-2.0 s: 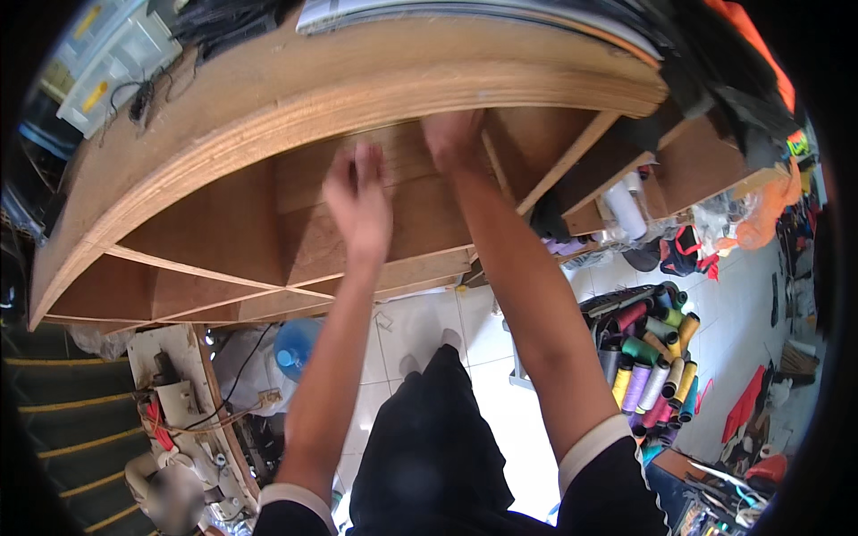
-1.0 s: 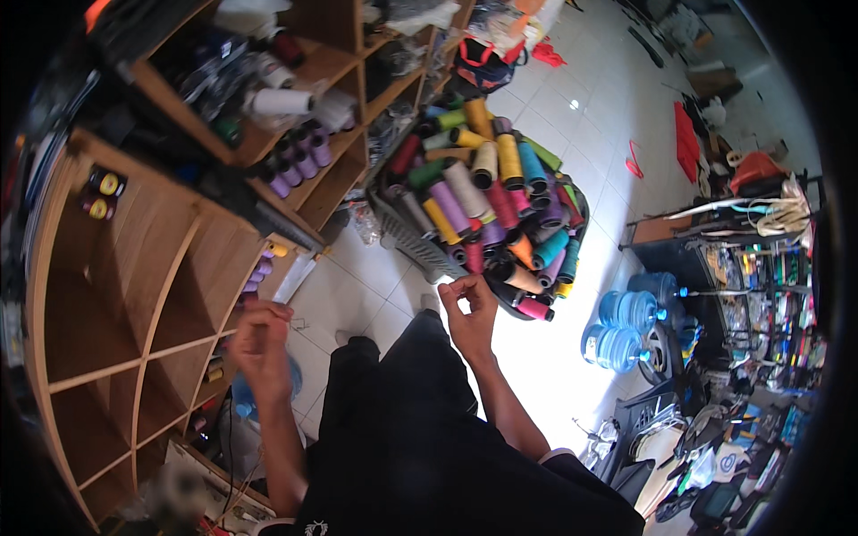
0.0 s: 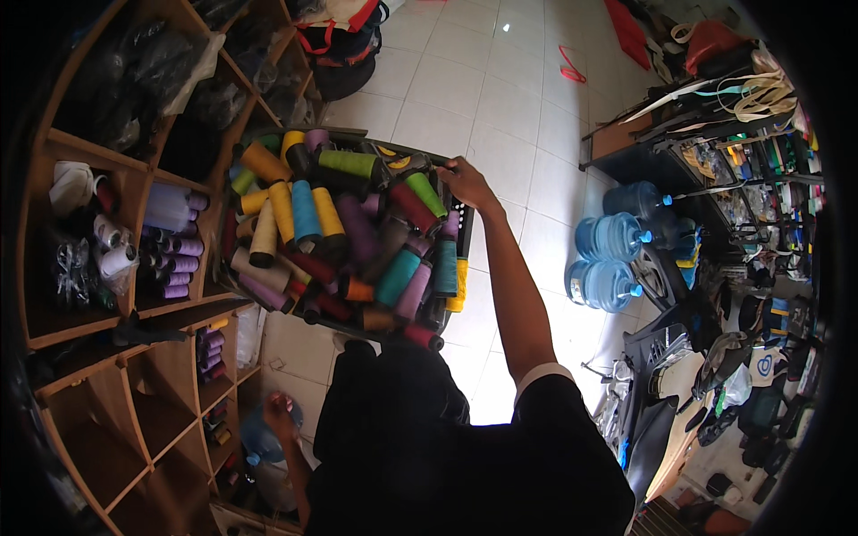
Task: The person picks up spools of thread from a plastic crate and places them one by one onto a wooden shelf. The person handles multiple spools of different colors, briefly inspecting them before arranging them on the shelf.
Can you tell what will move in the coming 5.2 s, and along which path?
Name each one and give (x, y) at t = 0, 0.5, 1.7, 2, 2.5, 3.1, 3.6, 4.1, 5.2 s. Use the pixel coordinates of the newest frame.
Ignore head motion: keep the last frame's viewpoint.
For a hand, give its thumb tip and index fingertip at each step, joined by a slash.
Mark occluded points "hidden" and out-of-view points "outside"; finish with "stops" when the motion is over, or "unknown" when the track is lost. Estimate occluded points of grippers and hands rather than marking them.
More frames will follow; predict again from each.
yellow thread spool: (457, 285) (457, 285) (457, 285) (457, 285) (457, 285) (457, 285) (456, 281) (475, 239) (399, 202)
dark teal thread spool: (445, 267) (445, 267) (445, 267) (445, 267) (445, 267) (445, 267) (445, 267) (455, 247) (362, 320)
left hand: (281, 397)/(281, 393) (289, 404)/(289, 402) (309, 339)/(308, 337) (274, 345)/(268, 343) (294, 308)/(241, 268) (291, 325)/(263, 316) (405, 325)/(403, 310) (455, 293)/(461, 269) (370, 346)/(346, 345)
right hand: (441, 172)/(451, 171) (466, 183)/(470, 189) (453, 315)/(469, 304) (456, 325)/(464, 319) (337, 352)/(338, 338) (468, 290)/(491, 276) (437, 301)/(461, 257) (473, 259)/(486, 227) (410, 213)/(421, 191)

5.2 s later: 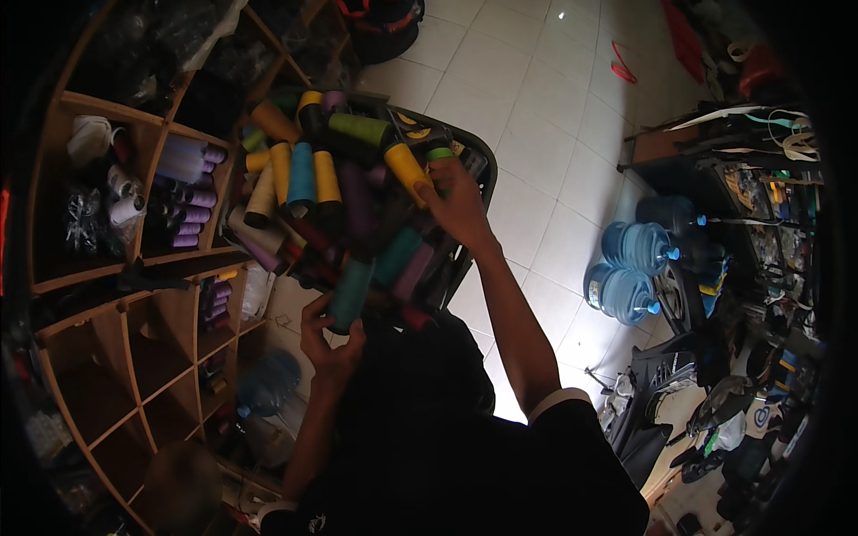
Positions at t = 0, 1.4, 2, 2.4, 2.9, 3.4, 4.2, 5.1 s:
black thread spool with yellow label: hidden hidden hidden (440, 291) (499, 288) (478, 282) (191, 384) (141, 435)
left hand: (357, 320)/(330, 317) (354, 301)/(332, 272) (359, 314)/(324, 282) (399, 336)/(372, 311) (399, 329)/(386, 314) (386, 317)/(380, 296) (177, 392)/(189, 372) (138, 442)/(135, 425)
right hand: (419, 187)/(434, 166) (452, 299)/(460, 280) (433, 307)/(441, 275) (456, 291)/(455, 276) (525, 297)/(522, 289) (482, 310)/(496, 288) (218, 415)/(191, 386) (150, 447)/(139, 443)

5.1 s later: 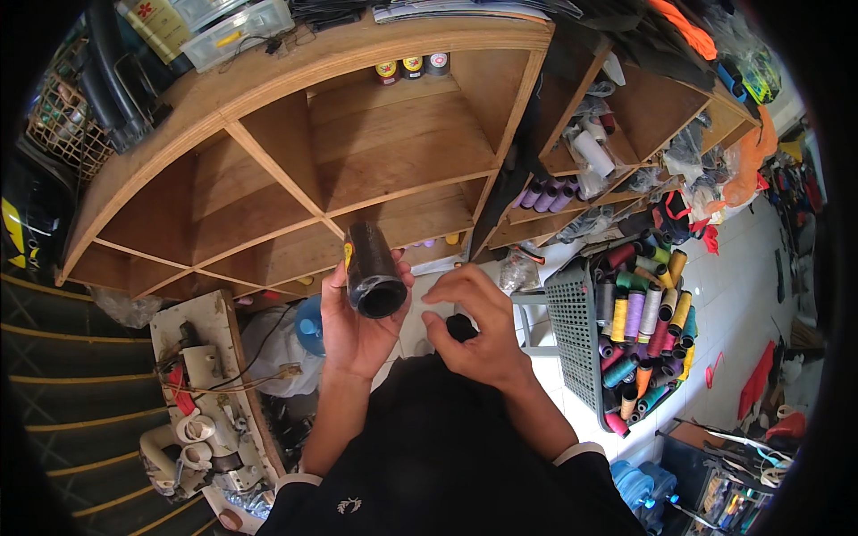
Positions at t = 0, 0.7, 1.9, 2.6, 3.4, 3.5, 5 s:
black thread spool with yellow label: (371, 269) (359, 265) (391, 252) (390, 251) (375, 247) (374, 246) (377, 189)
left hand: (341, 264)/(389, 252) (323, 262)/(367, 243) (346, 258)/(390, 234) (347, 255)/(396, 236) (340, 263)/(383, 239) (340, 264)/(382, 240) (343, 185)/(390, 169)
right hand: (426, 321)/(430, 297) (406, 288)/(410, 280) (443, 281)/(454, 255) (433, 268)/(438, 252) (411, 285)/(413, 248) (408, 290)/(410, 253) (420, 215)/(424, 199)

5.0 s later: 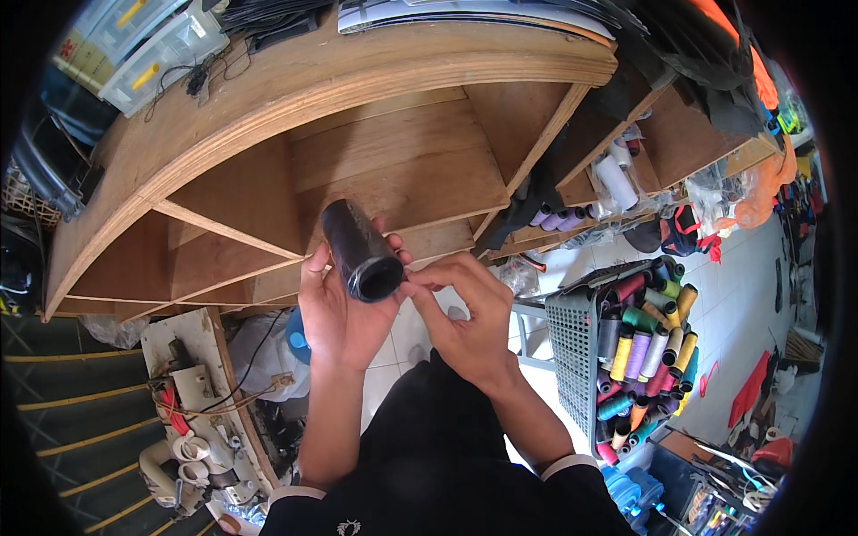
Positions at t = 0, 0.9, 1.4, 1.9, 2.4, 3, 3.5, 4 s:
black thread spool with yellow label: (361, 251) (330, 287) (324, 329) (311, 359) (317, 367) (321, 371) (313, 374) (317, 359)
left hand: (317, 247)/(377, 222) (294, 285)/(341, 246) (290, 332)/(333, 278) (276, 360)/(323, 306) (277, 368)/(333, 325) (295, 393)/(308, 307) (275, 388)/(321, 331) (262, 373)/(316, 320)
right hand: (412, 291)/(417, 274) (397, 328)/(397, 324) (412, 364)/(397, 378) (393, 399)/(378, 422) (405, 401)/(392, 408) (408, 401)/(408, 384) (409, 420)/(388, 428) (400, 418)/(415, 396)

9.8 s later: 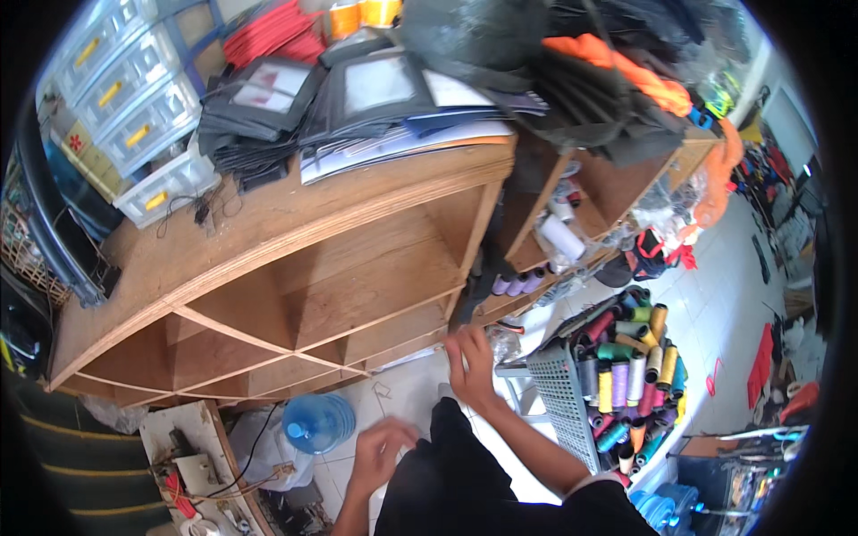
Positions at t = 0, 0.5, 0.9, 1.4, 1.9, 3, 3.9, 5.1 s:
right hand: (454, 343)/(453, 339) (521, 475)/(524, 473) (557, 495)/(556, 494) (663, 460)/(661, 459) (676, 403)/(671, 407) (660, 426)/(670, 426) (647, 454)/(651, 451) (633, 459)/(644, 456)

